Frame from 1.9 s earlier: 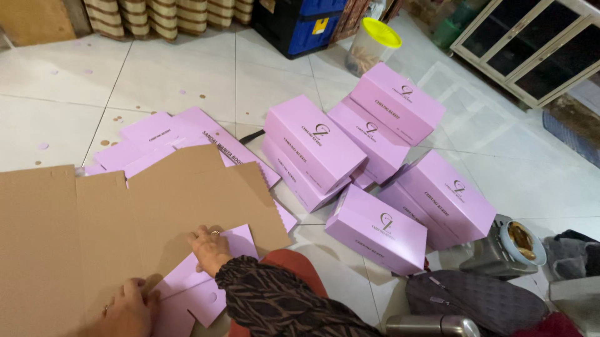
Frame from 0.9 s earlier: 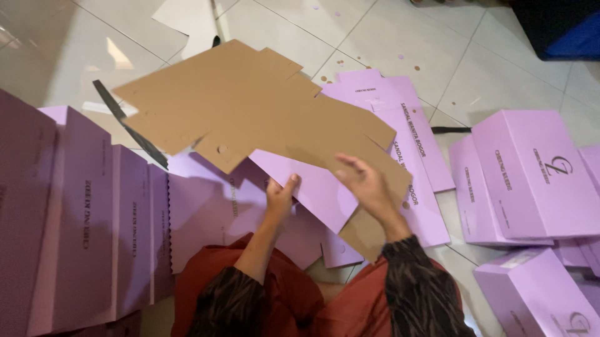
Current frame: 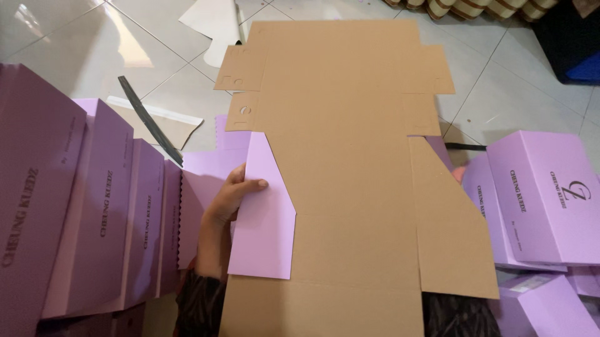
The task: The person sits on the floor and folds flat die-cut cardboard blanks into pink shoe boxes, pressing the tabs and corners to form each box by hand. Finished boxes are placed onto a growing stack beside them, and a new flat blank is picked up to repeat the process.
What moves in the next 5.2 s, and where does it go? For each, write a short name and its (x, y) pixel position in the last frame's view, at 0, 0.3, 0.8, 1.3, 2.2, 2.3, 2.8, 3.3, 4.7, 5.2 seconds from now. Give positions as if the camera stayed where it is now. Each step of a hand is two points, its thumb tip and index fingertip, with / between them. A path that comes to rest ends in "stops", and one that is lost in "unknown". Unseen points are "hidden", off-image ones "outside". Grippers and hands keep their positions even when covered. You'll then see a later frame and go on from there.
pink and brown die-cut shoe box blank: (337, 187) (331, 187) (321, 204) (326, 224) (325, 232) (324, 234) (328, 223) (326, 211) (239, 116) (236, 109)
left hand: (264, 183)/(268, 166) (267, 187)/(268, 158) (256, 171)/(257, 145) (255, 185)/(244, 149) (265, 195)/(265, 180) (265, 196)/(264, 178) (276, 196)/(266, 172) (277, 176)/(260, 161) (290, 178)/(292, 186) (224, 165)/(221, 160)
right hand: (429, 182)/(425, 169) (402, 176)/(405, 155) (379, 187)/(387, 160) (376, 184)/(376, 177) (354, 212)/(353, 198) (353, 212)/(352, 199) (359, 200)/(359, 189) (375, 179)/(376, 168) (329, 207)/(347, 179) (339, 246)/(328, 202)

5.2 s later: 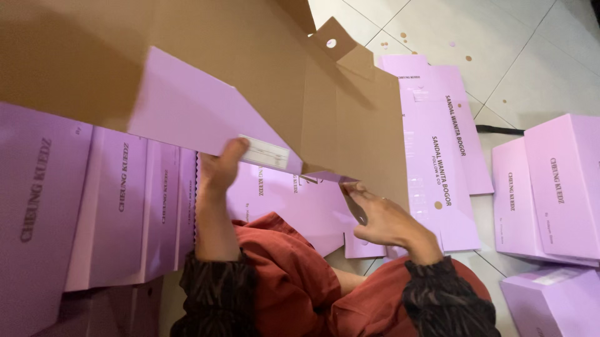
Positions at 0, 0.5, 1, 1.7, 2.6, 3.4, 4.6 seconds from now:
pink and brown die-cut shoe box blank: (258, 80) (254, 82) (305, 100) (322, 153) (319, 149) (325, 152) (331, 127)
left hand: (244, 140)/(241, 135) (240, 136)/(238, 129) (272, 133)/(278, 120) (296, 176)/(274, 135) (289, 183)/(260, 148) (288, 172)/(242, 139) (321, 214)/(324, 202)
right hand: (361, 230)/(350, 184) (356, 218)/(333, 181) (337, 218)/(328, 205) (385, 176)/(402, 160) (389, 199)/(391, 176) (421, 191)/(423, 170) (363, 212)/(373, 208)

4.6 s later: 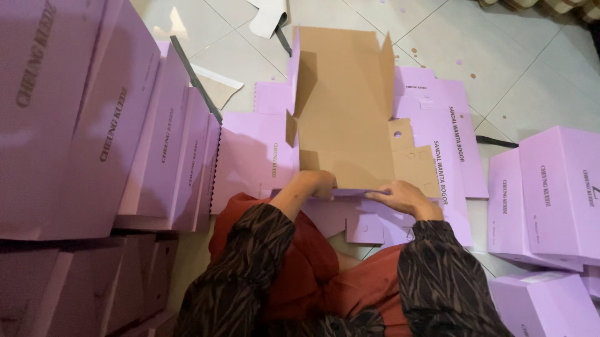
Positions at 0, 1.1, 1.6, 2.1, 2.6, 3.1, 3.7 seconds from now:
pink and brown die-cut shoe box blank: (345, 122) (339, 111) (323, 107) stops
left hand: (329, 199)/(333, 191) (316, 178)/(317, 173) (350, 193)/(341, 188) (350, 193)/(345, 199) (354, 196)/(354, 198) (352, 195)/(352, 193) (350, 181)/(343, 181)
right hand: (368, 196)/(377, 197) (383, 198)/(380, 191) (380, 167)/(394, 154) (389, 162)/(389, 155) (389, 165)/(390, 157) (390, 164)/(390, 158) (362, 179)/(362, 179)

